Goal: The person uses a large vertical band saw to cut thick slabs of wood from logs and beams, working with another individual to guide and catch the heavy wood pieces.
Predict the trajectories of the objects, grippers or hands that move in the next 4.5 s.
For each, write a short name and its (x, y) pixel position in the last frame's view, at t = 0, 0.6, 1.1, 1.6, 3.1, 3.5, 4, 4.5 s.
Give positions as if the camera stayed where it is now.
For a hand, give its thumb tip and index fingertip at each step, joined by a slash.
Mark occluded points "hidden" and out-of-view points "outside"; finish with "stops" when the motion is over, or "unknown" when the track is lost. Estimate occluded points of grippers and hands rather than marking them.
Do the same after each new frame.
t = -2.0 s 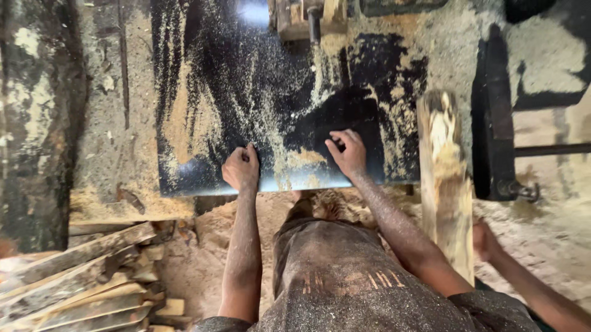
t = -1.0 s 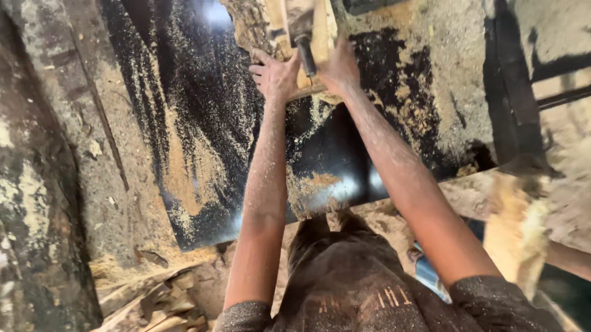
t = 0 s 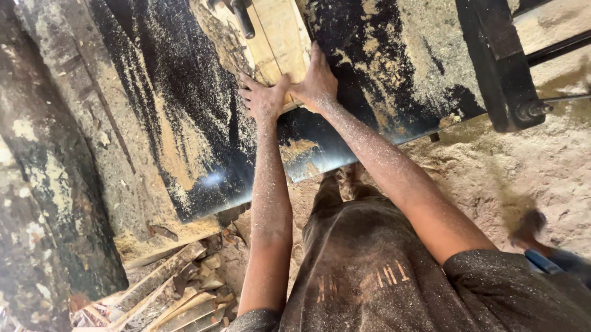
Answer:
bark-edged wood slab: (259, 46) (258, 57) (264, 69) (260, 65) (275, 123) (285, 175) (248, 175) (181, 137)
pale squared wooden beam: hidden hidden hidden hidden hidden hidden (307, 178) (337, 165)
left hand: (289, 78)/(235, 75) (288, 89)/(236, 85) (291, 97)/(240, 90) (298, 125)/(249, 115) (278, 169)/(274, 167) (310, 235)/(307, 227) (328, 241)/(331, 235) (267, 195)/(257, 180)
right hand: (281, 81)/(319, 42) (282, 94)/(318, 54) (282, 103)/(319, 61) (292, 129)/(327, 87) (309, 148)/(330, 128) (350, 231)/(360, 206) (425, 228)/(426, 216) (469, 254)/(451, 240)

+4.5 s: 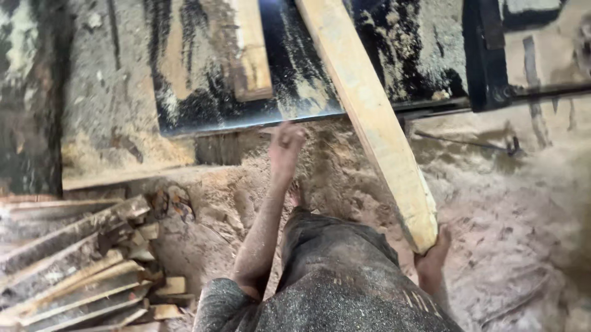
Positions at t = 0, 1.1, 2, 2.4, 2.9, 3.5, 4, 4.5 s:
bark-edged wood slab: (240, 48) hidden hidden hidden outside outside outside outside
pale squared wooden beam: (369, 120) (455, 103) (400, 24) stops
left hand: (300, 131)/(287, 120) (435, 100)/(403, 56) (240, 102)/(215, 89) (233, 94)/(219, 86) (238, 99)/(225, 92) (258, 97)/(246, 89) (267, 99)/(255, 89) (291, 37)/(264, 30)
right hand: (445, 225)/(429, 216) (435, 234)/(428, 229) (442, 124)/(451, 120) (330, 92)/(334, 83) (327, 81)/(333, 77) (308, 40)/(347, 15) (293, 36)/outside (292, 43)/(343, 6)

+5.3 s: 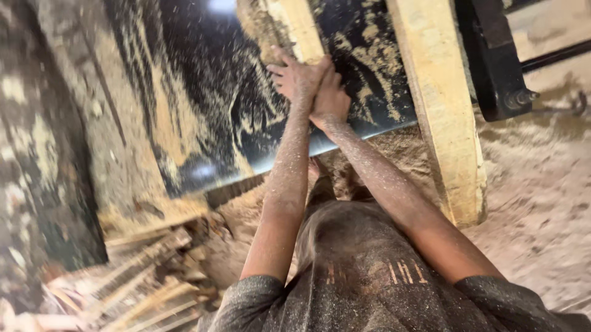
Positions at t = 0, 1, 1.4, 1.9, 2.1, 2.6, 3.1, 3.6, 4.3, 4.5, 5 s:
bark-edged wood slab: (286, 37) (316, 88) (324, 137) (279, 142) (258, 133) outside stops
orange-streaked beam with bark patches: hidden hidden hidden (342, 174) (351, 201) (364, 269) (382, 272) (483, 265) (495, 88) (492, 82) (510, 60)
left hand: (325, 58)/(270, 48) (345, 85)/(288, 78) (362, 166)/(301, 161) (339, 218)/(334, 211) (289, 176)/(278, 172) (329, 233)/(322, 214) (395, 280)/(383, 246) (485, 233)/(458, 189) (295, 179)/(287, 165) (249, 173)/(241, 166) (262, 161)/(261, 159)
right hand: (297, 97)/(331, 64) (318, 123)/(343, 98) (348, 206)/(384, 167) (395, 281)/(431, 240) (397, 299)/(435, 262) outside/(424, 307) outside outside (463, 236)/(520, 203) (470, 232)/(527, 201) (491, 202)/(546, 185)

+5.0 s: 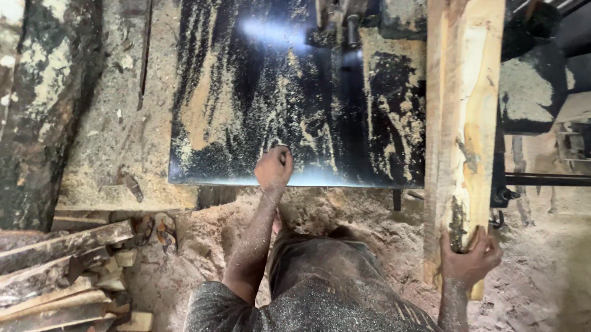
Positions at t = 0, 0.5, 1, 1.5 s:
bark-edged wood slab: (328, 17) (328, 17) (328, 17) (338, 79)
orange-streaked beam with bark patches: (471, 134) (467, 174) stops
left hand: (287, 153)/(286, 151) (280, 151)/(279, 150) (288, 151)/(275, 148) (327, 123)/(307, 114)
right hand: (442, 232)/(478, 226) (350, 192)/(354, 179) (339, 177)/(343, 175) (312, 112)/(325, 116)

